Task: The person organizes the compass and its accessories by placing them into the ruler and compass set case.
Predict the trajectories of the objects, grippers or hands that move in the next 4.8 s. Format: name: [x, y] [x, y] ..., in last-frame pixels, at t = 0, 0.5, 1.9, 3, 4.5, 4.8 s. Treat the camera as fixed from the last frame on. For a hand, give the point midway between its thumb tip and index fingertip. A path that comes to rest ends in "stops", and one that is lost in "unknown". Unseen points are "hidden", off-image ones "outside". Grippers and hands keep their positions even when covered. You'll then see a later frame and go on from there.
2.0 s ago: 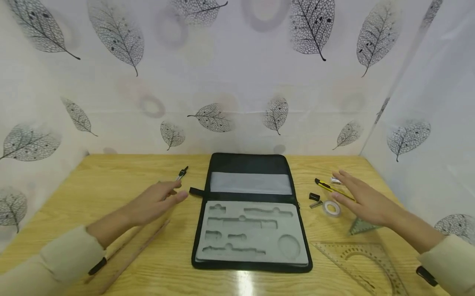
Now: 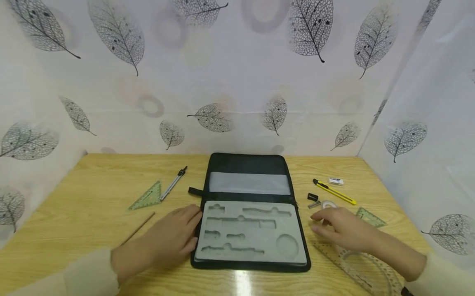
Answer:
left hand: [199, 225] [202, 230] [202, 231] [200, 235] [204, 242] [203, 243]
right hand: [310, 224] [317, 228] [364, 254] stops

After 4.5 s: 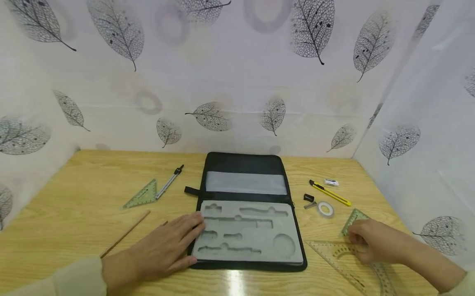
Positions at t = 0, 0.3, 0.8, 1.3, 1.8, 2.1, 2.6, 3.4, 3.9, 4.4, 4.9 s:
large clear set square: [357, 261] [357, 260] [358, 262] [359, 263] [361, 262] [361, 260] [359, 251] [354, 249] [358, 255] [357, 256] [356, 249]
right hand: [355, 251] [356, 251] [359, 251] [360, 252] [362, 250] [362, 248] [358, 238] [352, 234] [364, 238] [372, 244] [374, 235]

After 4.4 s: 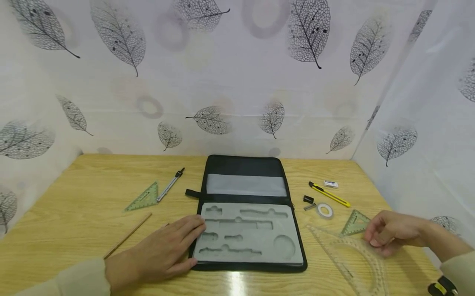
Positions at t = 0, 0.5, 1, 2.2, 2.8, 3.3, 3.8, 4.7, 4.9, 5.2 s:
large clear set square: [356, 257] [355, 249] [351, 234] [311, 195] [293, 183] [282, 156] [272, 161] [252, 171] [250, 174] [249, 180]
right hand: [371, 244] [373, 235] [366, 217] [327, 184] [308, 169] [303, 149] [285, 146] [255, 152] [251, 158] [248, 164]

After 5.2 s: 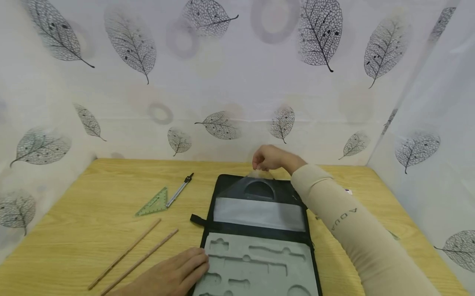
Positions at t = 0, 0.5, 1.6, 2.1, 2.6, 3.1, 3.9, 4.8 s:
large clear set square: [258, 187] [258, 192] [257, 199] [258, 201] [261, 204] [251, 186] stops
black compass set case with grey foam insert: [258, 245] [258, 245] [258, 245] [258, 245] [258, 245] [258, 245] [260, 249] [256, 227]
left hand: [205, 289] [205, 289] [204, 290] [205, 290] [206, 288] [206, 290] [207, 289] [213, 263]
right hand: [258, 169] [259, 172] [256, 180] [259, 182] [263, 186] [289, 173] [345, 207] [344, 220]

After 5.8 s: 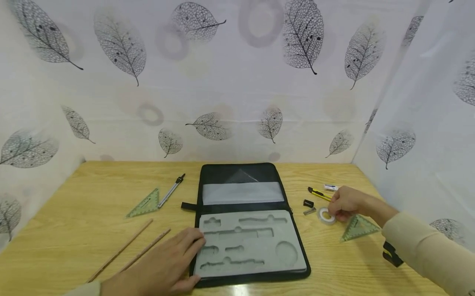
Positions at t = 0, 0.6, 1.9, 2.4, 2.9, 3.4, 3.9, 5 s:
white tape roll: [327, 215] [326, 215] [299, 239] [291, 250] [287, 253] stops
right hand: [333, 214] [331, 215] [303, 236] [294, 245] [291, 246] [292, 239] [309, 218] [346, 200]

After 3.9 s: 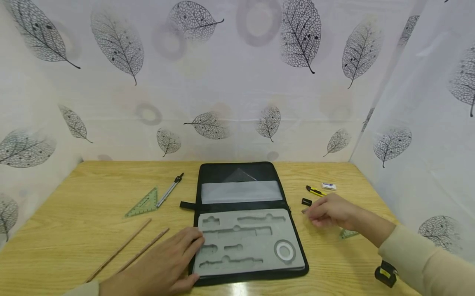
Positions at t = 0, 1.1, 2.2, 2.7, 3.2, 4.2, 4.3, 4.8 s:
yellow utility knife: [323, 194] [323, 194] [329, 195] [319, 194] [303, 196] [291, 202] [289, 203] [281, 207]
right hand: [307, 216] [344, 199] [338, 203] [328, 203] [313, 203] [302, 209] [301, 209] [294, 213]

